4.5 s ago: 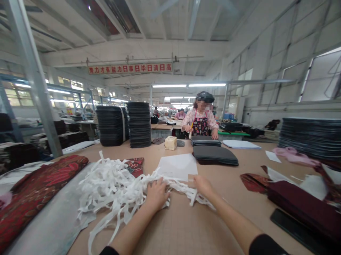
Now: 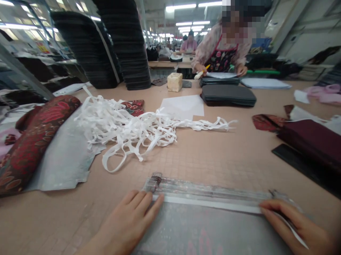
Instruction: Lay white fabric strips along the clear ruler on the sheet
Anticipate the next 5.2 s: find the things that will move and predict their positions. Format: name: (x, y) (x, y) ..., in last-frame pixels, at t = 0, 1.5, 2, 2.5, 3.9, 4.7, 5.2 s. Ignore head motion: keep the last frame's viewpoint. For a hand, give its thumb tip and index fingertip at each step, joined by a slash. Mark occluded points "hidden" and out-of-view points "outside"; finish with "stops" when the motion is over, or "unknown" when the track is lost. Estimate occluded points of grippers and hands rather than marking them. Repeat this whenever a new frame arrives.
white fabric strip: (210, 204) (226, 203) (206, 201) (217, 202) hidden hidden hidden
grey-backed red patterned fabric panel: (208, 230) (208, 230) (208, 230) (217, 224) (220, 226) (213, 229) (215, 224)
right hand: (264, 208)/(261, 207) (298, 216)/(292, 212) (287, 231)/(266, 216) (308, 231)/(307, 240) (299, 234)/(276, 213) (306, 239)/(273, 217) (179, 221)/(168, 209)

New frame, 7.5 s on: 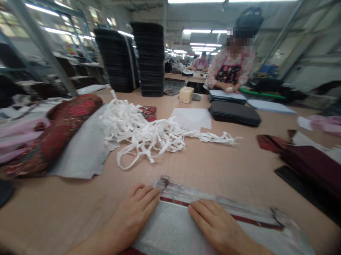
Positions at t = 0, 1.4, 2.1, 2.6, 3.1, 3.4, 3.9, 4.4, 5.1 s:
grey-backed red patterned fabric panel: (200, 232) outside (249, 245) (223, 229) (222, 234) (222, 233) (217, 229) (206, 208) hidden
left hand: (153, 205)/(162, 199) (278, 234)/(288, 233) (206, 209)/(208, 212) unknown
right hand: (202, 224)/(188, 212) (295, 230)/(290, 230) (285, 218)/(288, 221) (308, 223)/(295, 226) (244, 221)/(241, 226) (258, 247)/(247, 246) (254, 223)/(245, 218) (186, 196)/(183, 195) (217, 131)/(219, 127)

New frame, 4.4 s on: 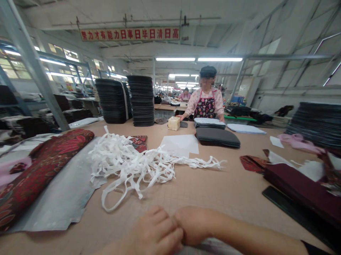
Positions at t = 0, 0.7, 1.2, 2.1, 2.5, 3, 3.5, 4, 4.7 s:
short white fabric strip: hidden hidden (234, 146) (219, 151) (244, 152) (254, 178) (306, 207) (296, 203) (267, 214)
white fabric strip: hidden hidden hidden hidden hidden hidden hidden (206, 179) (212, 199)
left hand: (176, 240)/(182, 240) (170, 167)/(169, 160) (169, 167)/(169, 163) (189, 172)/(189, 162) (185, 170)/(186, 163) (182, 165)/(181, 163) (256, 189)/(255, 178) (200, 168)/(204, 161) (219, 163)/(217, 173)
right hand: (176, 238)/(174, 237) (203, 156)/(204, 153) (265, 133)/(266, 133) (231, 144)/(231, 144) (290, 138)/(289, 144) (322, 191)/(333, 193) (272, 183)/(269, 184) (283, 169)/(275, 168) (249, 182)/(254, 195)

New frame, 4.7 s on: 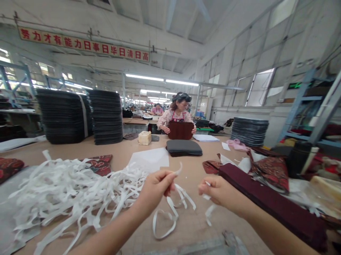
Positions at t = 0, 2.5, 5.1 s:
white fabric strip: (170, 209) (197, 223) outside
left hand: (175, 173)/(175, 182) (203, 228)/(206, 240) outside
right hand: (197, 185)/(203, 195) (223, 210)/(209, 189) outside

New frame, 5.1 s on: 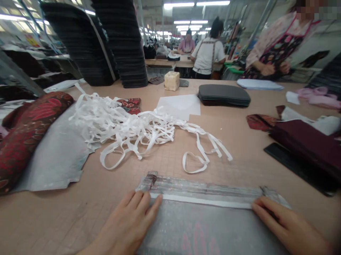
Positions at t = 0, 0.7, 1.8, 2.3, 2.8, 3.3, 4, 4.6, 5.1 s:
white fabric strip: (201, 201) (195, 199) (212, 200) (202, 199) (231, 203) hidden hidden hidden hidden
grey-backed red patterned fabric panel: (201, 228) (201, 228) (201, 228) (201, 228) (222, 221) (232, 224) (200, 219) (208, 222) (199, 223)
left hand: (139, 217)/(160, 200) (179, 218)/(192, 206) unknown
right hand: (252, 207)/(253, 212) (254, 204)/(255, 213) (280, 205)/(280, 210) (283, 222)/(266, 215) (302, 232)/(295, 233) (291, 215)/(274, 209) (303, 228)/(270, 208) (181, 210)/(175, 209) (170, 209)/(162, 207)

